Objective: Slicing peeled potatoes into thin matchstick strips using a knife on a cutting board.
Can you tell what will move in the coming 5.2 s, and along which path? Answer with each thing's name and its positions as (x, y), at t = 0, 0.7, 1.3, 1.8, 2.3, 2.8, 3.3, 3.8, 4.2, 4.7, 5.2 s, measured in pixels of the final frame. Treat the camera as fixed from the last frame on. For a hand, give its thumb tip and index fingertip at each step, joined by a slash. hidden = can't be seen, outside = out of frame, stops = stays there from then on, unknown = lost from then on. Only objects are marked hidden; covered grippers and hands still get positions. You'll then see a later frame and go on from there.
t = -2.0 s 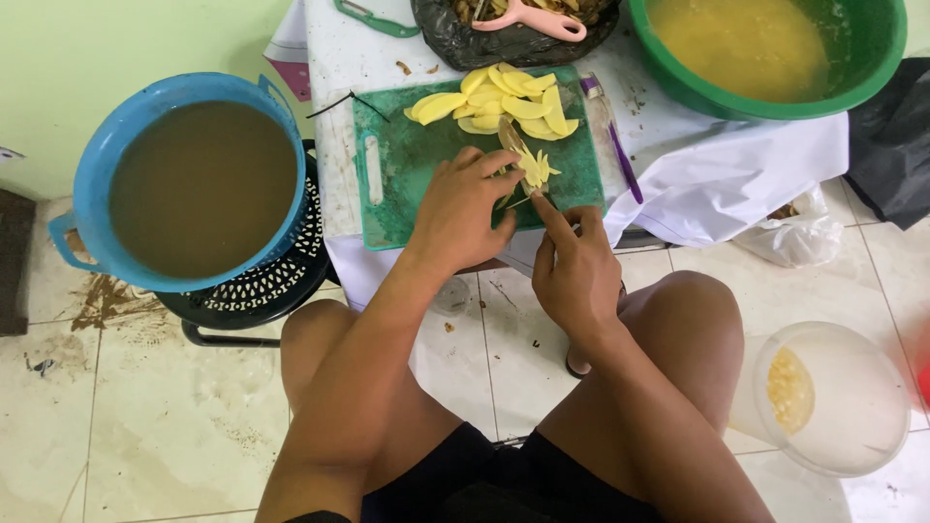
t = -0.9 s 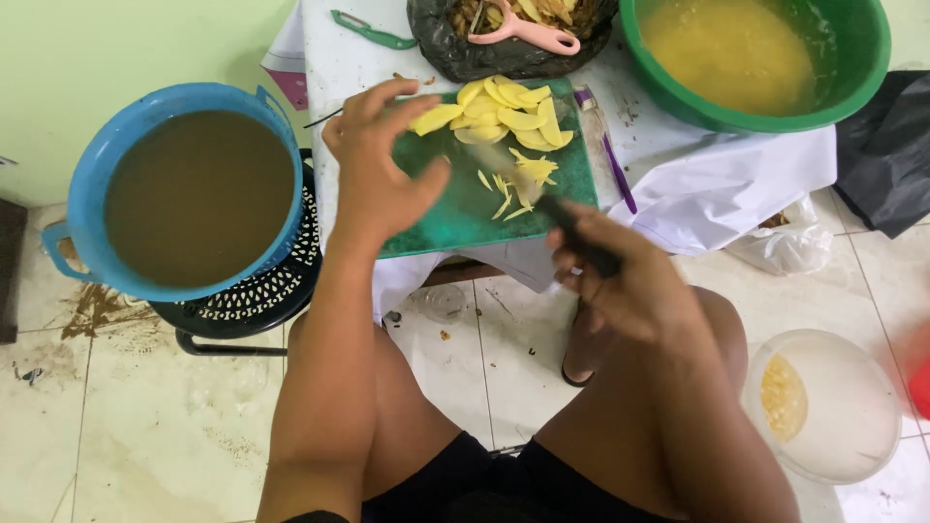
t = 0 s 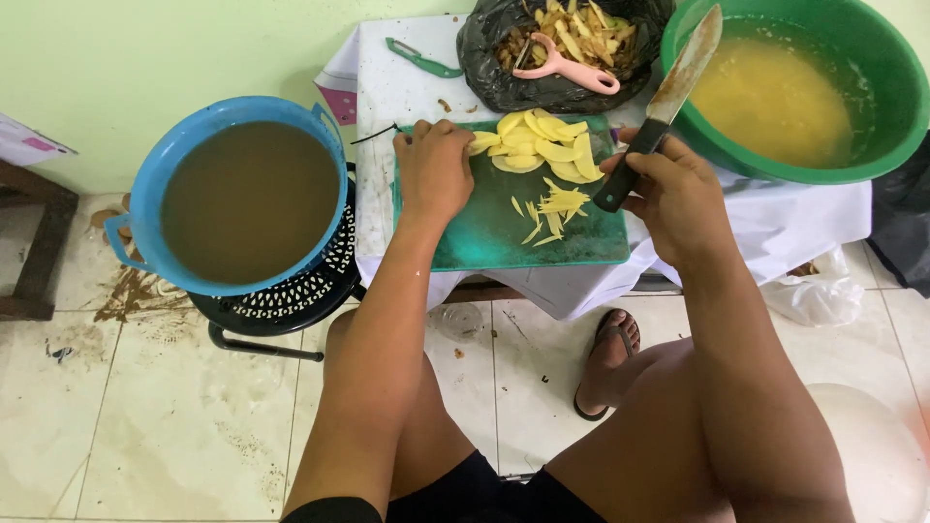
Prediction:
black-handled kitchen knife: (660, 112) (554, 173) (498, 235) (488, 236) (482, 236) (480, 234) (478, 232) (478, 230) (477, 231) (514, 223) (512, 229)
yellow potato slice: (481, 142) (465, 218) stops
left hand: (465, 148)/(472, 145) (457, 199)/(470, 182) (460, 226)/(462, 222) (456, 227)/(462, 223) (454, 226)/(461, 220) (452, 229)/(460, 219) (452, 226)/(461, 217) (452, 228)/(461, 222) stops
right hand: (637, 159)/(624, 133) (566, 224)/(554, 212) (521, 277)/(509, 233) (513, 281)/(494, 241) (508, 288)/(488, 243) (508, 287)/(488, 238) (507, 288)/(486, 237) (503, 284)/(483, 236) (505, 282)/(484, 233) (534, 272)/(517, 227) (534, 275)/(515, 235)

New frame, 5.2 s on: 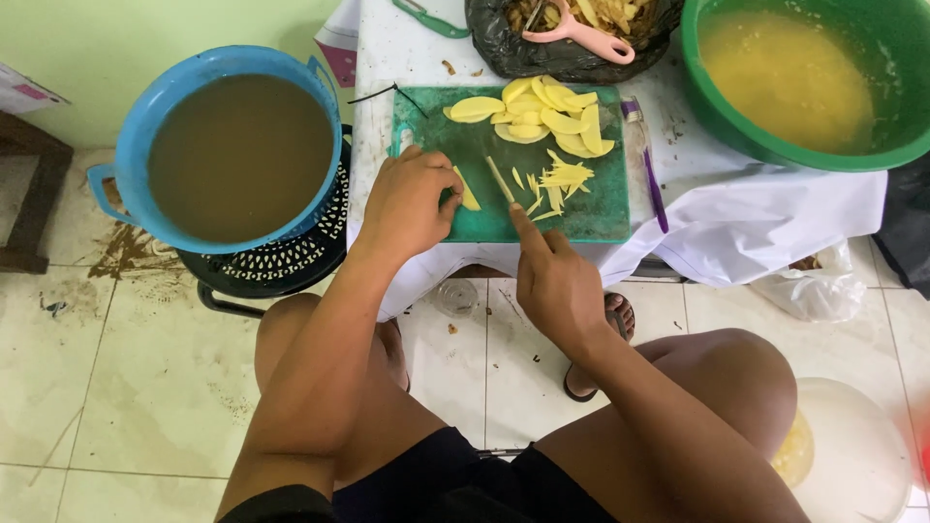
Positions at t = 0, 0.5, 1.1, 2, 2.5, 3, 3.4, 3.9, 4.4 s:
black-handled kitchen knife: (511, 202) (480, 212) (478, 210) (472, 203) (482, 208) (476, 210) (471, 205) (475, 202) (482, 208)
right hand: (532, 251)/(514, 208) (502, 269)/(479, 219) (502, 266)/(480, 216) (493, 259)/(476, 202) (505, 263)/(486, 211) (500, 269)/(480, 215) (495, 259)/(475, 206) (500, 253)/(480, 201) (508, 267)/(486, 211)

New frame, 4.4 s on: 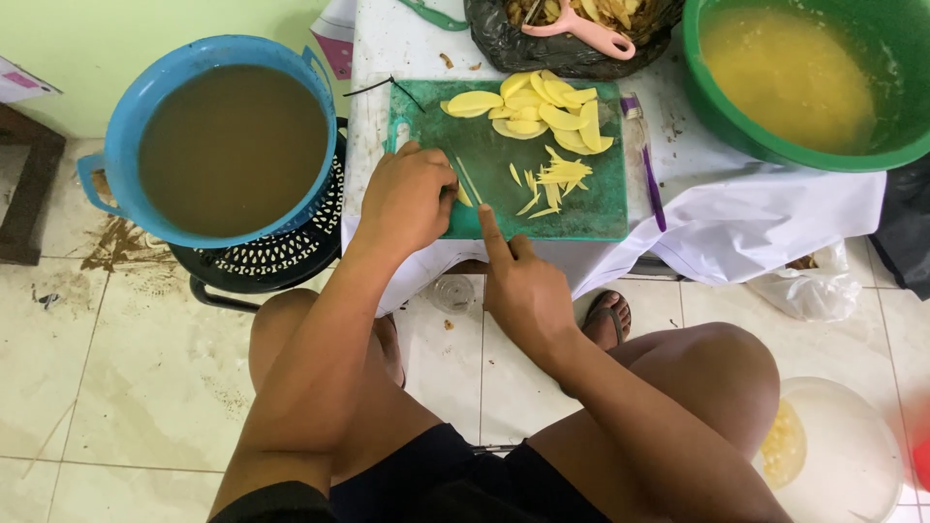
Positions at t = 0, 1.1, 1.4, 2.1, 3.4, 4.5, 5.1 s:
black-handled kitchen knife: (481, 203) (467, 200) (463, 194) (478, 204) (475, 191) (468, 205) (463, 190)
right hand: (507, 263)/(486, 207) (490, 259)/(469, 200) (485, 251)/(467, 193) (500, 262)/(481, 205) (492, 248)/(478, 189) (489, 264)/(469, 207) (483, 248)/(466, 190)

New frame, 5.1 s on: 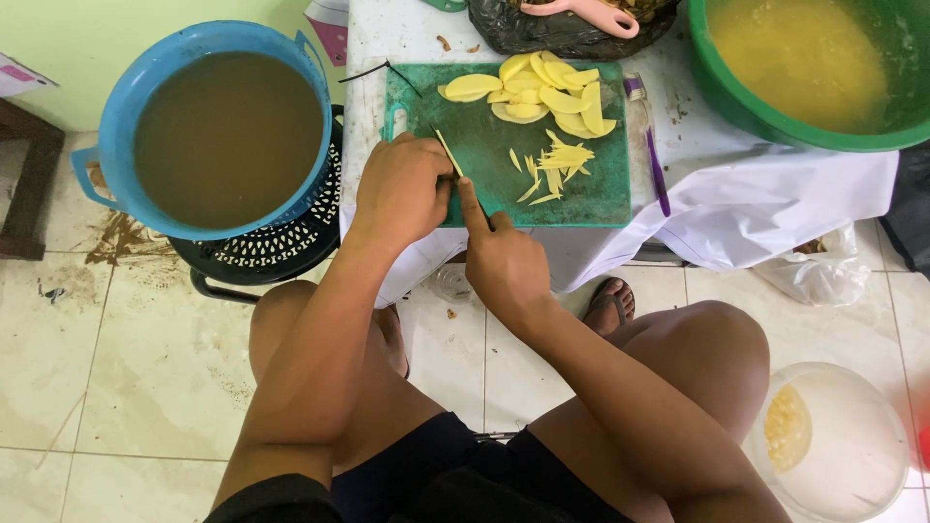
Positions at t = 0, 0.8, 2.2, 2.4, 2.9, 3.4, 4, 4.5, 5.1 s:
black-handled kitchen knife: (464, 179) (469, 193) (473, 182) (468, 187) (464, 190) (464, 181) (549, 164) (558, 159) (551, 169)
left hand: (444, 180)/(452, 183) (443, 182)/(450, 177) (427, 169)/(434, 170) (429, 170)/(436, 172) (433, 174)/(439, 172) (421, 163)/(427, 164) (486, 183)/(491, 168) (526, 181)/(533, 157) (527, 193)/(539, 165)
right hand: (485, 238)/(466, 178) (493, 251)/(471, 196) (500, 242)/(477, 184) (495, 244)/(470, 189) (491, 249)/(465, 193) (491, 237)/(468, 186) (565, 209)/(571, 174) (577, 205)/(575, 169) (574, 210)/(570, 177)

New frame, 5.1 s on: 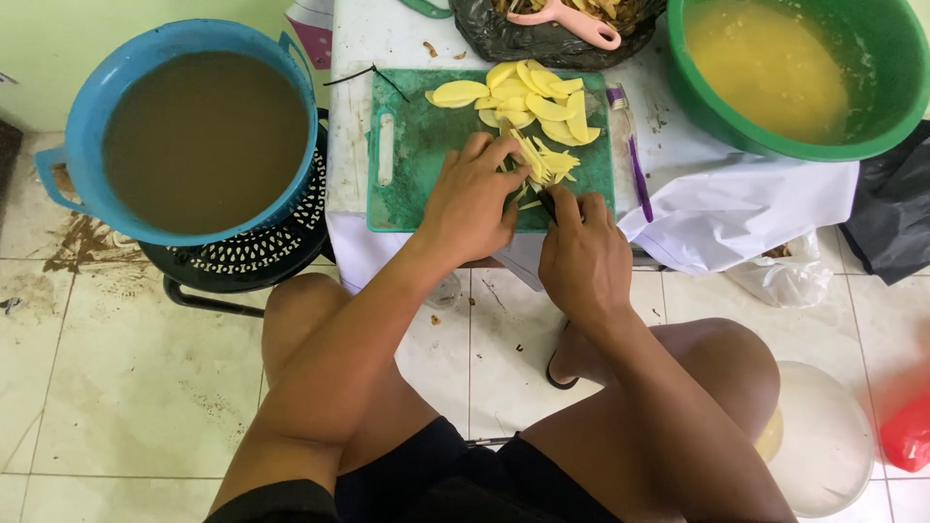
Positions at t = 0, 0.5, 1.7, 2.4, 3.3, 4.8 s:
black-handled kitchen knife: (536, 180) (537, 191) (495, 218) (551, 195) (551, 197) (494, 214)
yellow potato slice: (459, 93) (459, 93) (459, 93) (458, 90) (456, 95) (457, 183)
left hand: (512, 204)/(525, 176) (512, 221)/(535, 180) (427, 134)/(432, 99) (455, 108)/(448, 81) (447, 105)/(455, 98) (437, 158)/(443, 159)
right hand: (558, 221)/(555, 189) (558, 236)/(556, 200) (513, 258)/(511, 213) (583, 245)/(584, 198) (577, 254)/(584, 201) (520, 256)/(516, 207)

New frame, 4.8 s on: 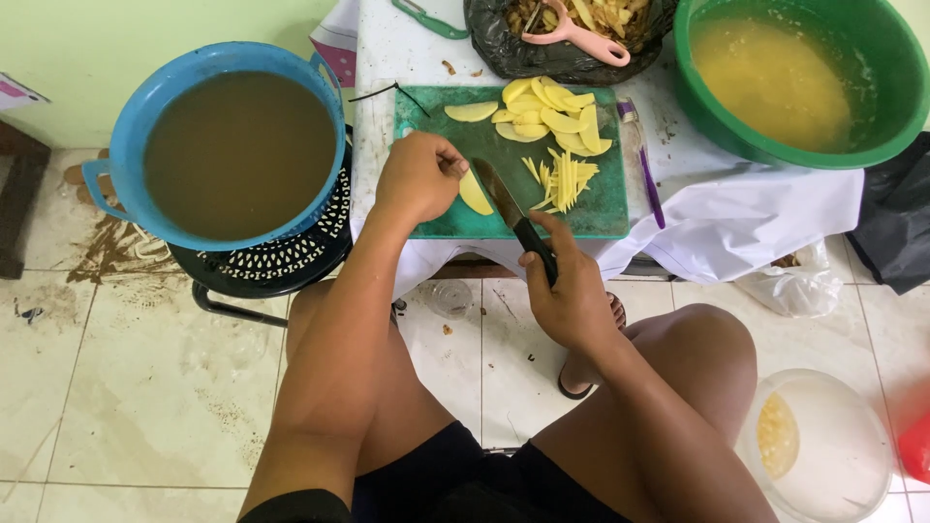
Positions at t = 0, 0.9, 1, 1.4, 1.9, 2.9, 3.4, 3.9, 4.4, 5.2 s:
black-handled kitchen knife: (514, 219) (489, 200) (482, 200) (444, 215) (408, 214) stops
red toothbrush: hidden hidden hidden hidden hidden (225, 173) (140, 77) (175, 8) outside outside
left hand: (455, 168)/(460, 169) (466, 180)/(461, 165) (466, 190)/(461, 170) (485, 208)/(504, 208) (517, 199)/(525, 191) (516, 175)/(517, 174) (507, 175)/(505, 161) (510, 196)/(501, 174) (509, 189)/(497, 165) (510, 183)/(500, 162)
right hand: (536, 260)/(533, 214) (510, 247)/(498, 212) (501, 245)/(491, 214) (441, 211)/(441, 187) (300, 203)/(262, 162) (241, 145)/(197, 128) (137, 74)/(124, 73) outside outside outside

